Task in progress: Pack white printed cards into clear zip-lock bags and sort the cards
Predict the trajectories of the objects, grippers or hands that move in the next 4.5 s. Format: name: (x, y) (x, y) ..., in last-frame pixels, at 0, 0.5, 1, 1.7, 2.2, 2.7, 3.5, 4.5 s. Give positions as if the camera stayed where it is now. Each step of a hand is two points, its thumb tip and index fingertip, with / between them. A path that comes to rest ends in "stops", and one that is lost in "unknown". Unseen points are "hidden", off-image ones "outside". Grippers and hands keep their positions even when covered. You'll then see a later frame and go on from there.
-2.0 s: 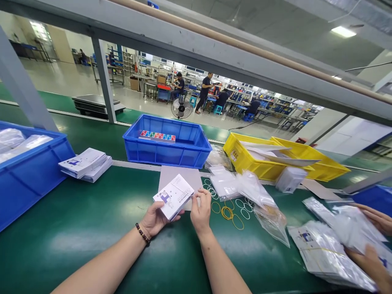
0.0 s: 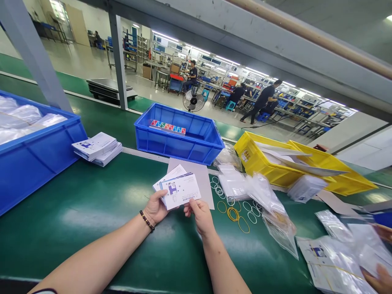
stack of white printed cards: (178, 189) (178, 189) (179, 192) (171, 181) (174, 186) (175, 187) (174, 185) (178, 187)
white printed card: (182, 190) (183, 192) (188, 195) (204, 233) (185, 242) stops
left hand: (168, 190)/(173, 177) (171, 191)/(174, 176) (170, 191)/(177, 180) (162, 181)/(165, 174) (168, 184)/(174, 180) (167, 182)/(176, 183) (169, 188)/(172, 175) (163, 179)/(176, 180)
right hand: (189, 198)/(185, 206) (189, 196)/(183, 206) (188, 197)/(186, 209) (200, 210)/(193, 204) (180, 198)/(176, 192) (183, 197)/(180, 194) (190, 192)/(186, 198) (205, 202)/(194, 194)

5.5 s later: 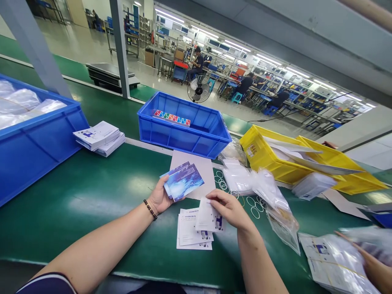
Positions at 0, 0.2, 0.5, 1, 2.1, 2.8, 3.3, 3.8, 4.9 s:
left hand: (171, 173)/(180, 172) (175, 177)/(182, 173) (177, 180)/(183, 176) (173, 178)/(179, 175) (174, 177)/(183, 175) (177, 180)/(186, 181) (175, 179)/(182, 175) (170, 172)/(182, 172) (172, 180)/(180, 175)
right hand: (212, 198)/(207, 198) (199, 200)/(192, 193) (193, 198)/(185, 196) (206, 200)/(201, 199) (194, 196)/(186, 190) (198, 201)/(188, 197) (196, 196)/(193, 200) unknown

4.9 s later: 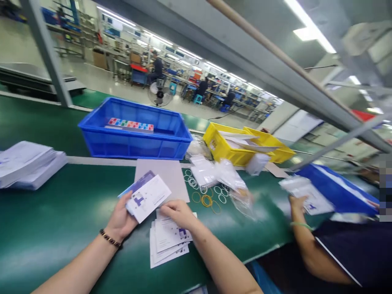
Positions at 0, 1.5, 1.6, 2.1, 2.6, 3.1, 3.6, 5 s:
right hand: (162, 207)/(161, 214) (167, 206)/(164, 211) (164, 201)/(163, 209) (176, 203)/(170, 207) (170, 211)/(156, 209) (166, 196)/(166, 205) (173, 203)/(166, 204) (177, 201)/(170, 203)

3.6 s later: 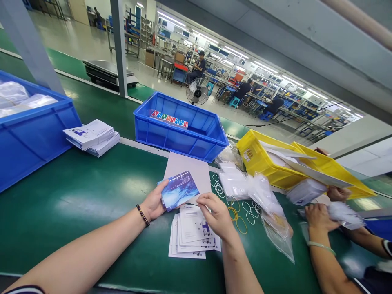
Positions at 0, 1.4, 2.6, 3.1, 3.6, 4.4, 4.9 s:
white printed card: hidden hidden (209, 197) (202, 274) stops
right hand: (201, 204)/(193, 203) (206, 203)/(198, 203) (215, 193)/(210, 193) (190, 209)/(179, 203) (203, 206)/(195, 206) (197, 205)/(190, 200) (210, 207)/(201, 200)

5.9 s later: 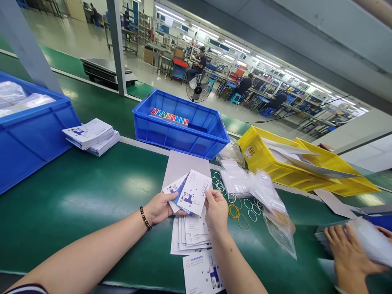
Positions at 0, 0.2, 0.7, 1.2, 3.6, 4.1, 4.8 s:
stack of white printed cards: (178, 193) (177, 186) (178, 188) (177, 185) (146, 251) (185, 256) (181, 239)
left hand: (180, 190)/(185, 185) (176, 187)/(178, 179) (178, 186)/(180, 182) (168, 179)/(178, 179) unknown
right hand: (205, 188)/(206, 193) (217, 186)/(218, 191) (200, 204)/(192, 197) (204, 203)/(198, 204) (134, 285)/(147, 251) (193, 266)/(198, 238) (201, 229)/(196, 212)

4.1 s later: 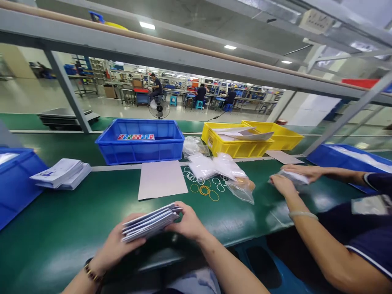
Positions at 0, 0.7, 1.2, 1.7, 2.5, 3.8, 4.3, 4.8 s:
stack of white printed cards: (151, 223) (154, 219) (156, 219) (159, 219) (164, 178) (159, 173) stops
stack of white printed cards: (56, 171) (56, 171) (56, 171) (56, 171) (65, 168) (160, 189) (150, 187) (151, 191)
left hand: (144, 237)/(144, 220) (139, 211)/(139, 204) (129, 209)/(142, 202) (148, 237)/(138, 206) (78, 174)/(58, 152) (148, 188)/(159, 191) (144, 193)/(151, 185) (144, 198)/(150, 185)
right hand: (162, 231)/(165, 212) (169, 207)/(167, 199) (173, 202)/(167, 195) (167, 226)/(170, 200) (164, 172)/(170, 169) (191, 181)/(192, 180) (173, 184)/(174, 186) (174, 183)/(172, 186)

